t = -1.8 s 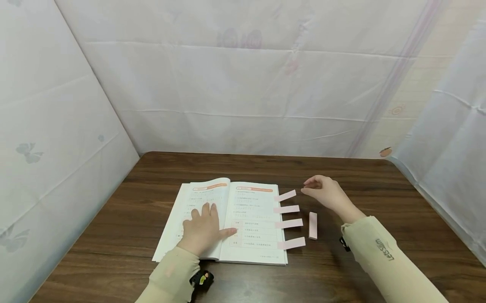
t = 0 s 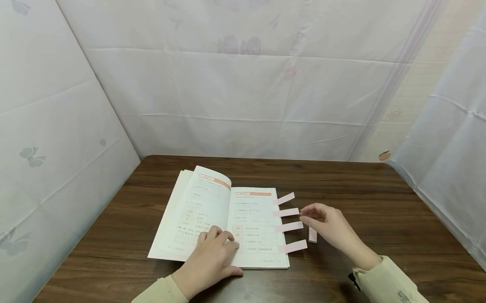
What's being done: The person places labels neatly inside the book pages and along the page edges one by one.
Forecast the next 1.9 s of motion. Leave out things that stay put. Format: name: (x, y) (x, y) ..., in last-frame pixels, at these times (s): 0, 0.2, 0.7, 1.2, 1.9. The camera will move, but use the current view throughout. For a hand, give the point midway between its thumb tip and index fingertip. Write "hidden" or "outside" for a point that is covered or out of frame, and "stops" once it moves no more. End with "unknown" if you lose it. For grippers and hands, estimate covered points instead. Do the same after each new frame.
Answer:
right hand: (295, 216) (297, 218) (302, 227) (302, 233) (298, 239)

